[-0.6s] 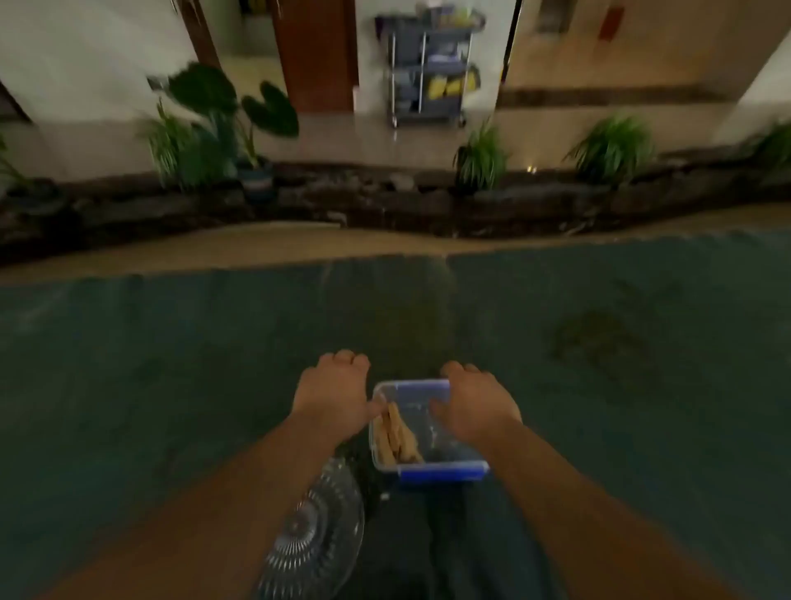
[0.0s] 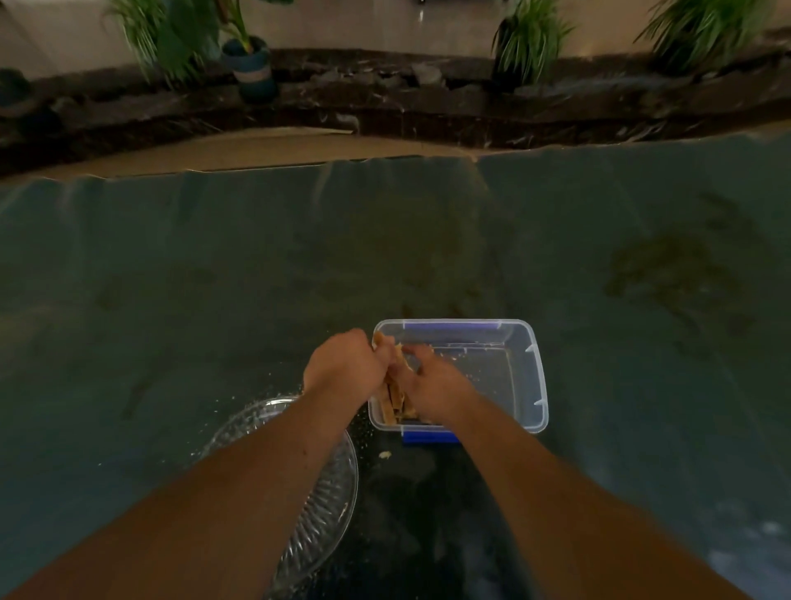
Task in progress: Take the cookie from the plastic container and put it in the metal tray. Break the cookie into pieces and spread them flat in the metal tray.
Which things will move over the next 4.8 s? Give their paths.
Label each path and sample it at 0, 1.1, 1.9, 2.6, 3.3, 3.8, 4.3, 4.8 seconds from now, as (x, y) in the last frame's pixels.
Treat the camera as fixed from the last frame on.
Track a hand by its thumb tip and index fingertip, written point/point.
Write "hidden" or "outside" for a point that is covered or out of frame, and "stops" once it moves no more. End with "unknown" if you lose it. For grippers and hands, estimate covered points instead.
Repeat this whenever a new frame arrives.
flat tan square cookie: (388, 377) (336, 340) (222, 468) (245, 464) (238, 452) (225, 468) stops
flat tan square cookie: (402, 396) (383, 337) (289, 464) (272, 482) (291, 439) (290, 444) stops
flat tan square cookie: hidden hidden hidden hidden (311, 512) (333, 509) stops
flat tan square cookie: (384, 406) (384, 406) (384, 406) (384, 406) (384, 406) (382, 366) (393, 359) (264, 424)
left hand: (389, 334)/(369, 354) (349, 303)/(332, 313) (216, 474)/(189, 430) (251, 474)/(240, 420) (254, 475)/(249, 458) (376, 399)/(358, 393) (396, 371)/(379, 374) (237, 425)/(237, 428)
right hand: (385, 348)/(396, 353) (391, 319)/(391, 339) (313, 457)/(328, 414) (286, 470)/(275, 456) (284, 489)/(285, 458) (379, 359)/(387, 380) (396, 339)/(394, 372) (278, 406)/(278, 404)

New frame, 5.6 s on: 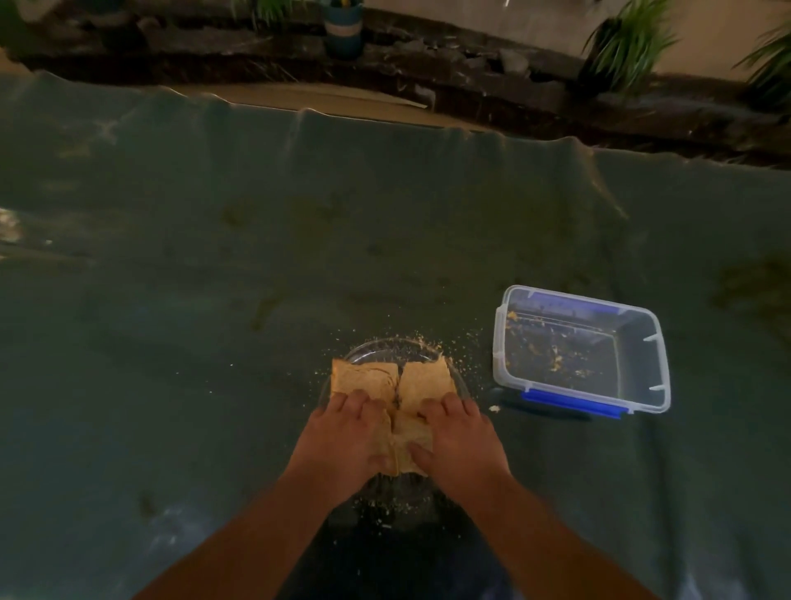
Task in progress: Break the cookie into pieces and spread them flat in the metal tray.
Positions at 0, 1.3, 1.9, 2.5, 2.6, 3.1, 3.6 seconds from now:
flat tan square cookie: (365, 384) (365, 384) (369, 374) stops
flat tan square cookie: (379, 443) (377, 456) (370, 459) (368, 453) (368, 452) (372, 453) (381, 451)
left hand: (392, 458)/(380, 404) (388, 456)/(369, 422) (386, 448)/(376, 387) (381, 460)/(379, 381) (383, 458)/(380, 381) (389, 457)/(384, 385) (392, 434)/(382, 385)
right hand: (410, 443)/(422, 407) (426, 441)/(410, 415) (414, 457)/(411, 425) (414, 457)/(417, 417) (415, 441)/(416, 391) (408, 433)/(415, 383) (400, 414)/(414, 367)

